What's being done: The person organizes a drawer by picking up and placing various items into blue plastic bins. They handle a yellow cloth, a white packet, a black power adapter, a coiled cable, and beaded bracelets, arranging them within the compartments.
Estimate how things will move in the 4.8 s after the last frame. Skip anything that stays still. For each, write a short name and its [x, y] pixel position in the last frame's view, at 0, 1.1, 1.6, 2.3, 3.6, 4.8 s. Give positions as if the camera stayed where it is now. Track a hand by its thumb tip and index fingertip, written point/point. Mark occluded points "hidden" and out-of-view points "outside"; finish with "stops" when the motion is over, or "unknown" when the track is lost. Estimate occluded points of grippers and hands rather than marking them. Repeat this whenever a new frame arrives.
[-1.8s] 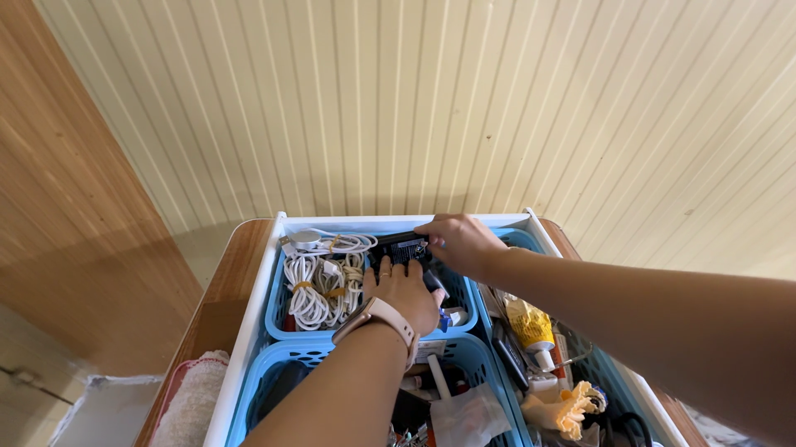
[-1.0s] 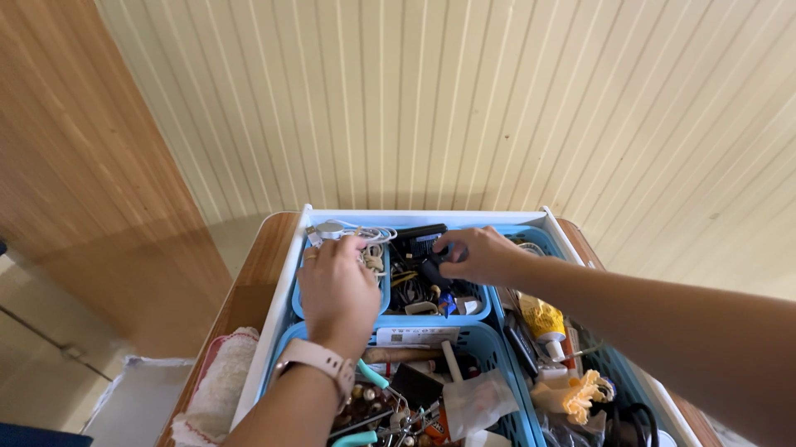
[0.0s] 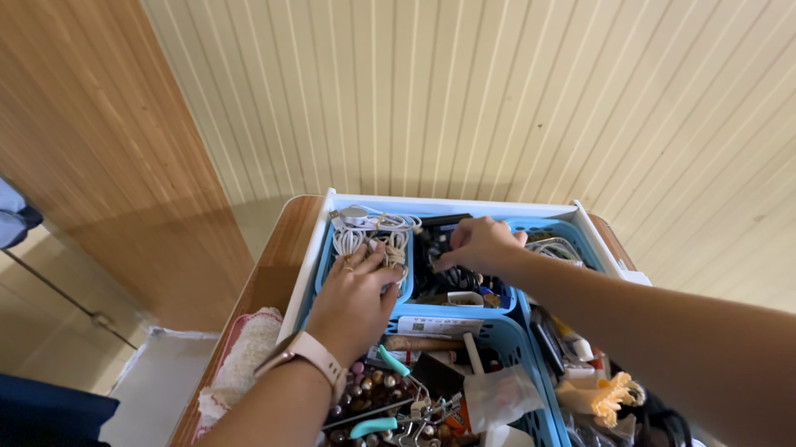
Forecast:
small blue object: [488, 296] [488, 296] [488, 296] [485, 310] [615, 263] hidden
small black plug: [463, 273] hidden [489, 260] stops
right hand: [437, 273]/[456, 256] [453, 263]/[456, 254] [468, 230]/[469, 230] [455, 314]/[468, 301] [597, 246]/[596, 248] [461, 225]/[452, 209]

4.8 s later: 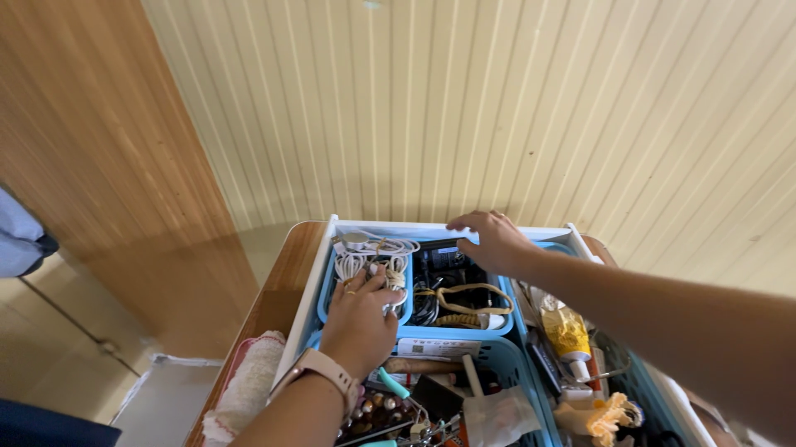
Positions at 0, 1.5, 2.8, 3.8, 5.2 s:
left hand: [390, 314]/[403, 296] [456, 300]/[461, 288] [461, 306]/[466, 273] [423, 249]/[436, 218] [352, 362]/[357, 346]
right hand: [460, 243]/[451, 228] [468, 259]/[462, 236] [469, 261]/[469, 252] [465, 288]/[476, 273] [623, 264]/[608, 263]

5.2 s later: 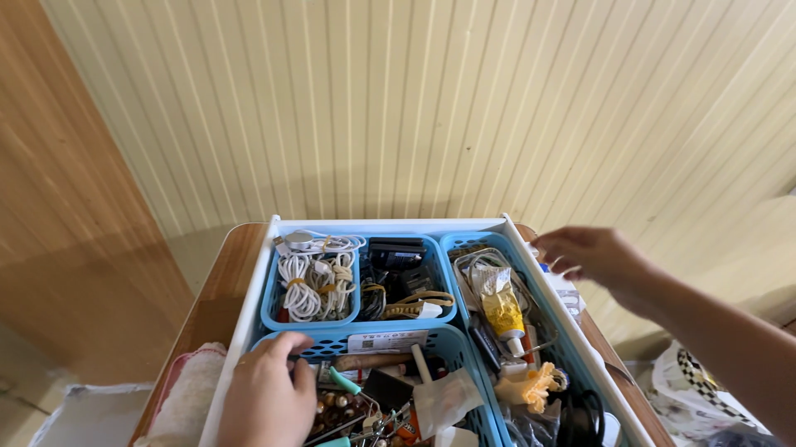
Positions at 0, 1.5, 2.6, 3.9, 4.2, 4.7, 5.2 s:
black power adapter: [397, 255] [374, 245] [409, 252] hidden hidden hidden [397, 253]
left hand: [301, 361]/[306, 345] [369, 286]/[372, 272] [376, 254]/[381, 239] [366, 254]/[348, 228] [363, 259]/[349, 228] [358, 262]/[340, 227] [337, 252]/[309, 218]
right hand: [547, 247]/[535, 246] [398, 248]/[386, 213] [400, 239]/[403, 234] [368, 269]/[372, 232] [368, 271]/[373, 235] [365, 277]/[370, 238] [401, 226]/[403, 210]

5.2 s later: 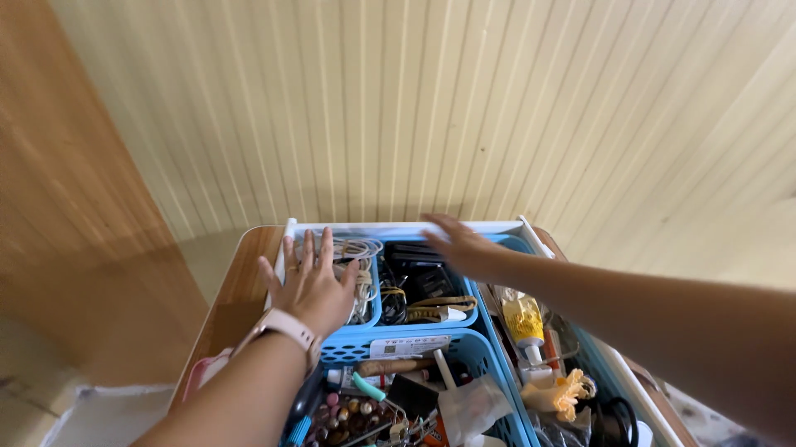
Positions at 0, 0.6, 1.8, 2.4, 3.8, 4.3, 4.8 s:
yellow and silver tube: [522, 317] [522, 317] [522, 317] [522, 317] [548, 277] [607, 268] [569, 262]
clear plastic tray: [506, 287] [506, 287] [506, 287] [506, 302] [553, 286] [613, 283] [574, 275]
coiled grey and yellow cable: [507, 265] [507, 265] [507, 265] [507, 265] [538, 254] [596, 246] [563, 243]
left hand: [357, 260]/[326, 225] [342, 336]/[314, 291] [432, 391]/[393, 343] [407, 426]/[362, 377] [345, 344]/[315, 326] [317, 345]/[287, 328] [309, 368]/[280, 347]
right hand: [421, 231]/[421, 214] [534, 267]/[518, 273] [553, 297]/[545, 291] [545, 328]/[538, 296] [611, 299]/[596, 283] [676, 289]/[659, 280] [635, 287]/[620, 280]

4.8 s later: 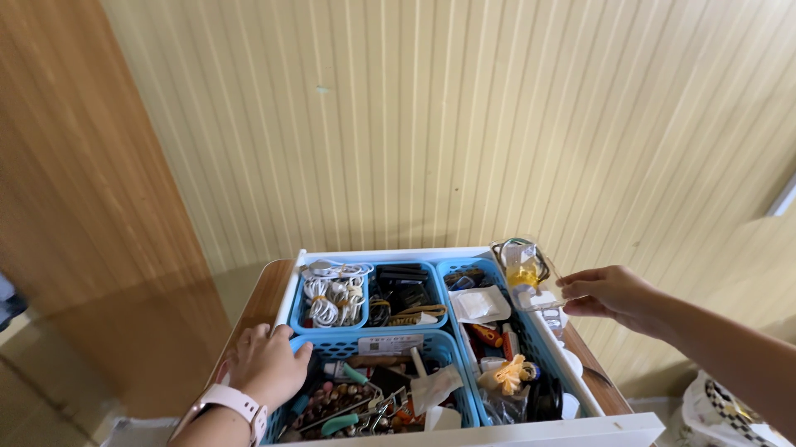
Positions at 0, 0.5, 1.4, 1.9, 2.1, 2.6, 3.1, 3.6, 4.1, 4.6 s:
yellow and silver tube: [522, 272] [499, 282] [495, 294] [505, 285] [512, 282] [512, 281] [467, 301] [452, 304] [397, 256] [508, 299]
clear plastic tray: [530, 284] [508, 293] [506, 302] [514, 296] [521, 293] [521, 291] [486, 316] [487, 315] [494, 309] [489, 300]
coiled grey and yellow cable: [520, 258] [499, 270] [491, 275] [500, 266] [508, 263] [509, 262] [462, 278] [476, 302] [488, 285] [475, 281]
left hand: [308, 345]/[288, 333] [294, 361]/[271, 349] [273, 392]/[250, 370] [272, 390]/[249, 371] [273, 388]/[249, 369] [287, 374]/[262, 350] [476, 320]/[441, 297] [464, 323]/[447, 324] [429, 271]/[414, 289] [491, 327]/[477, 325]
right hand: [571, 289]/[565, 286] [545, 296]/[537, 293] [538, 303]/[532, 301] [551, 305]/[542, 298] [562, 302]/[550, 296] [563, 300]/[552, 294] [514, 332]/[502, 332] [512, 337]/[507, 339] [537, 318]/[524, 316] [512, 337]/[506, 339]

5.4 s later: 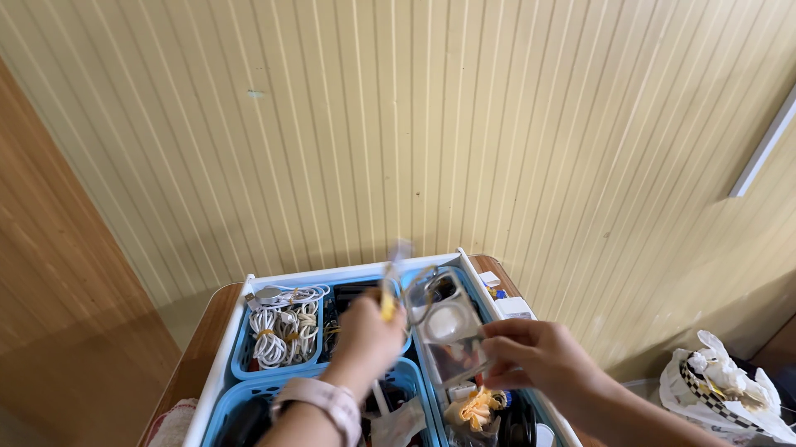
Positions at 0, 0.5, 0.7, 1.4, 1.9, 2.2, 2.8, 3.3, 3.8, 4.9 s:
yellow and silver tube: [391, 288] [344, 291] [358, 295] [378, 314] [455, 372] stops
coiled grey and yellow cable: [417, 296] [402, 270] [420, 284] [442, 308] [476, 312] [428, 302] [390, 298] [384, 313] [373, 326] [360, 320]
left hand: [403, 313]/[392, 312] [385, 290]/[388, 299] [396, 309]/[401, 310] [404, 327]/[405, 343] [431, 309]/[441, 335] [407, 302]/[399, 298] [369, 293]/[363, 294] [339, 318]/[346, 319] [329, 329]/[339, 323] [329, 296]/[334, 306]
right hand: [488, 341]/[485, 338] [503, 313]/[513, 306] [464, 266]/[454, 259] [460, 265]/[442, 267] [505, 274]/[491, 280] [457, 274]/[455, 277] [432, 274]/[426, 280] [426, 296]/[425, 279] [409, 309]/[401, 285] [408, 311]/[412, 318]

